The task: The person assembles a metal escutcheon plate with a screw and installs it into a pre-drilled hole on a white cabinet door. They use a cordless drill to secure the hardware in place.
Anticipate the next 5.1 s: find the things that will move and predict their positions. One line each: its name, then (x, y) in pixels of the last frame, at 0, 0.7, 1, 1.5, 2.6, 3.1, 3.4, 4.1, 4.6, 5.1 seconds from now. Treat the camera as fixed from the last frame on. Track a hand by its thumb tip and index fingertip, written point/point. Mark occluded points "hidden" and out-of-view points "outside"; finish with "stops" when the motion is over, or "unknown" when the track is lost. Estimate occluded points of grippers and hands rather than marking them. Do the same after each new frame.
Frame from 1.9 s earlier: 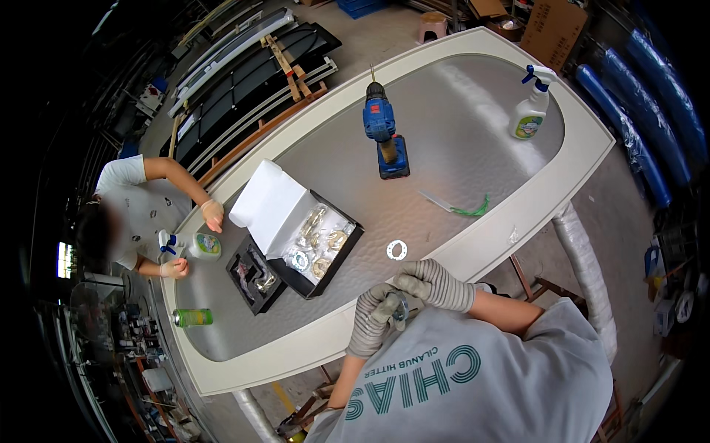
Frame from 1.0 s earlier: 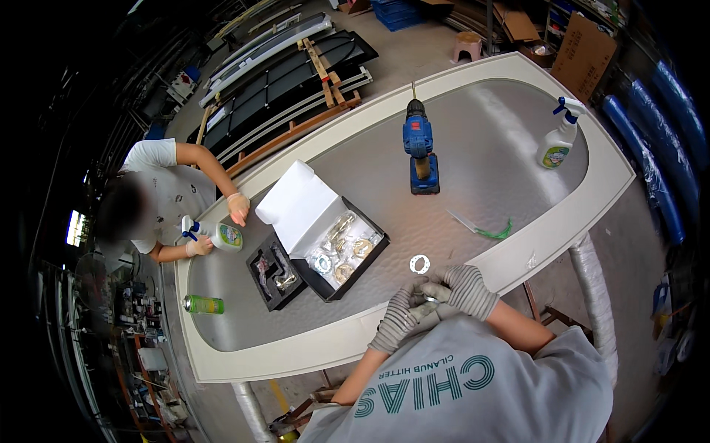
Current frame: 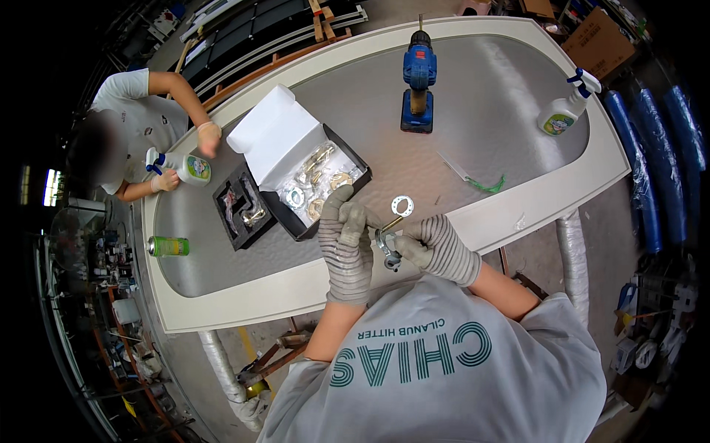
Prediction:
round metal escutcheon with thumb-turn: (387, 250) (395, 219) (393, 222) (395, 223) (394, 227) (390, 248) (403, 247) (407, 260) (420, 259) (427, 257)
left hand: (362, 211)/(355, 188) (401, 237)/(386, 201) (398, 231)/(382, 200) (400, 231)/(372, 191) (401, 234)/(349, 188) (369, 219)/(362, 192) (396, 243)/(403, 223) (398, 249)/(402, 245) (408, 248)/(414, 246) (413, 253)/(417, 255)
right hand: (396, 243)/(400, 252) (406, 199)/(409, 215) (404, 210)/(407, 212) (406, 216)/(412, 212) (408, 220)/(411, 213) (404, 235)/(407, 234) (412, 227)/(417, 236) (415, 229)/(416, 248) (427, 233)/(434, 239) (433, 215)/(432, 230)

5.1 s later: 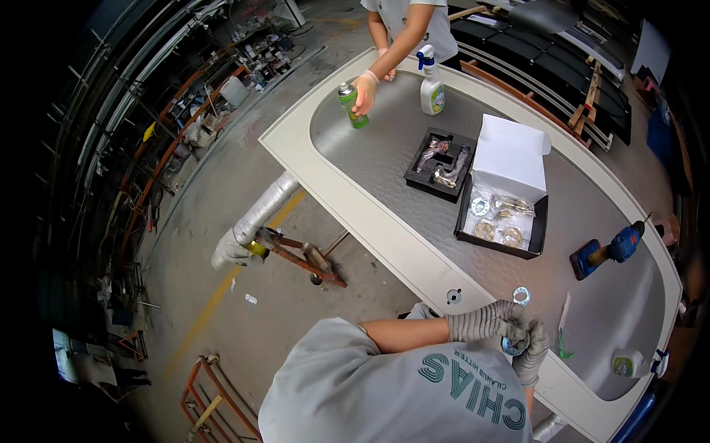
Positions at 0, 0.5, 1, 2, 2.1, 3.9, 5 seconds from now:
round metal escutcheon with thumb-turn: (513, 343) (480, 312) (439, 333) (417, 314) (419, 314) hidden hidden
left hand: (523, 334)/(519, 337) (484, 312)/(485, 306) (454, 339)/(450, 335) (420, 318)/(418, 309) (414, 317)/(410, 305) unknown
right hand: (540, 327)/(525, 332) (496, 309)/(495, 308) (455, 331)/(446, 327) (418, 303)/(419, 312) (419, 300)/(420, 309) (452, 265)/(457, 268) (513, 280)/(521, 298)

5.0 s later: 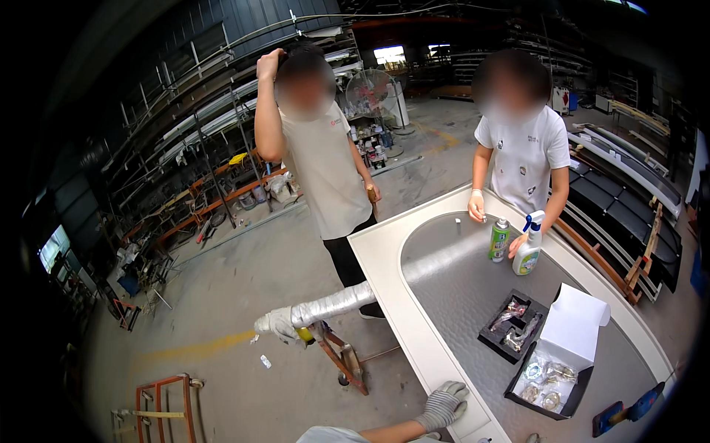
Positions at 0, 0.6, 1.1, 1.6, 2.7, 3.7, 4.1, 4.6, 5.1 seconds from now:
left hand: (465, 404)/(467, 390) (489, 404)/(497, 392) (502, 385)/(513, 366) (439, 337)/(430, 318) outside outside outside outside outside
right hand: (537, 434)/outside (531, 439)/(548, 442) (534, 434)/outside (526, 438)/(535, 435) (437, 442)/(442, 430) outside (509, 434)/(519, 421) outside (535, 436)/(542, 430)

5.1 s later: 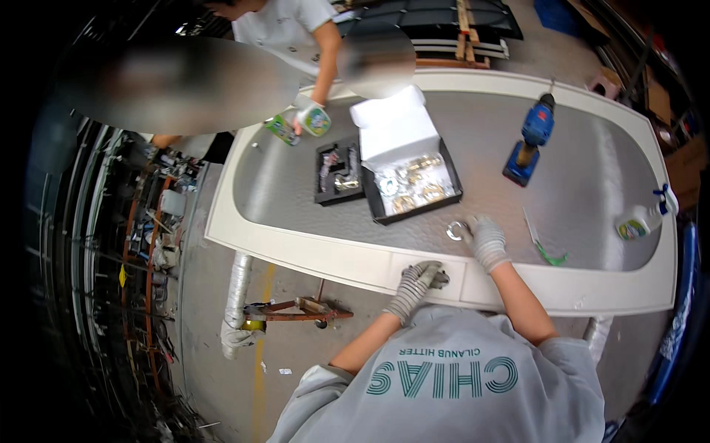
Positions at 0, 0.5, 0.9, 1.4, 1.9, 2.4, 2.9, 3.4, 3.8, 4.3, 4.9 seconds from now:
round metal escutcheon with thumb-turn: (439, 277) (440, 255) (452, 259) (443, 252) (450, 264) (436, 258) (434, 258) (436, 260) (442, 261) stops
metal mounting ring: (456, 230) (445, 252) (453, 258) (444, 250) (441, 253) (438, 256) (436, 256) (439, 256) (443, 259) hidden hidden
left hand: (435, 265)/(442, 267) (438, 240)/(456, 253) (458, 263)/(460, 257) (445, 250)/(446, 244) (448, 254)/(449, 254) (439, 253)/(425, 242) (439, 254)/(429, 248) (442, 257)/(434, 250) (443, 254)/(437, 251) (452, 256)/(446, 253) (450, 258)/(447, 254)
right hand: (462, 231)/(465, 221) (454, 261)/(456, 256) (464, 262)/(465, 257) (457, 257)/(460, 251) (458, 262)/(463, 258) (446, 253)/(459, 257) (445, 252)/(457, 260) (445, 250)/(443, 259) (450, 257)/(461, 258) (457, 256)/(462, 262) (457, 259)/(465, 262)

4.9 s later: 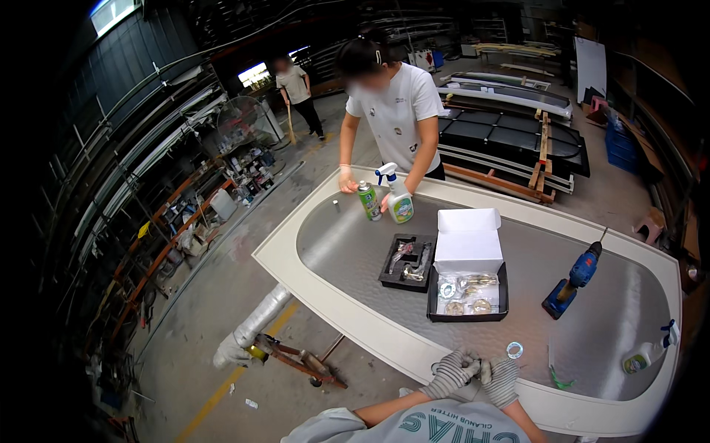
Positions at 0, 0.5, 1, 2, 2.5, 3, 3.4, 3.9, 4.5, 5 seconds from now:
right hand: (482, 365)/(487, 370) (481, 365)/(485, 361) (479, 373)/(482, 371) (495, 360)/(489, 375) (483, 368)/(490, 370) (488, 367)/(487, 377) (484, 370)/(492, 373) (483, 366)/(481, 372) (468, 377)/(476, 374) (478, 375)/(483, 373)

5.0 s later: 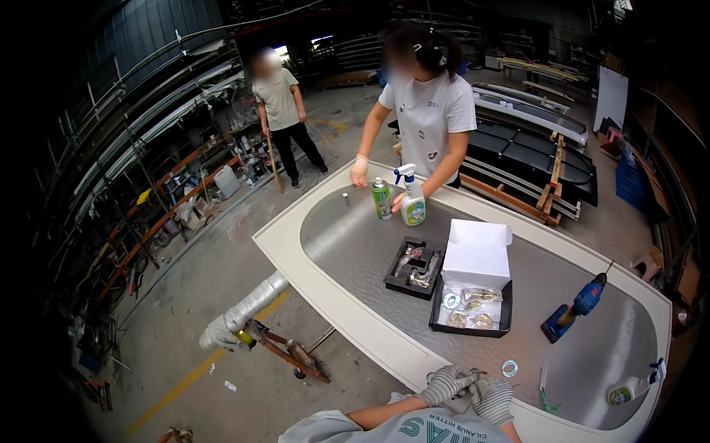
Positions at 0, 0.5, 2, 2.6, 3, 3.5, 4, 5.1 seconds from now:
long thin screw: (517, 384) (517, 384) hidden (488, 378) (486, 378) (486, 372) (478, 371) hidden
left hand: (477, 376)/(470, 379) (479, 374)/(465, 379) (480, 377)/(470, 379) (479, 381)/(478, 383) (483, 384)/(484, 381) (480, 383)/(483, 371) (478, 378)/(479, 372) (478, 385)/(475, 377)
right hand: (472, 389)/(477, 387) (475, 385)/(479, 387) (504, 373)/(502, 377) (486, 382)/(490, 380) (489, 379)/(493, 384) (491, 375)/(492, 382) (482, 377)/(487, 384) (485, 378)/(483, 387)

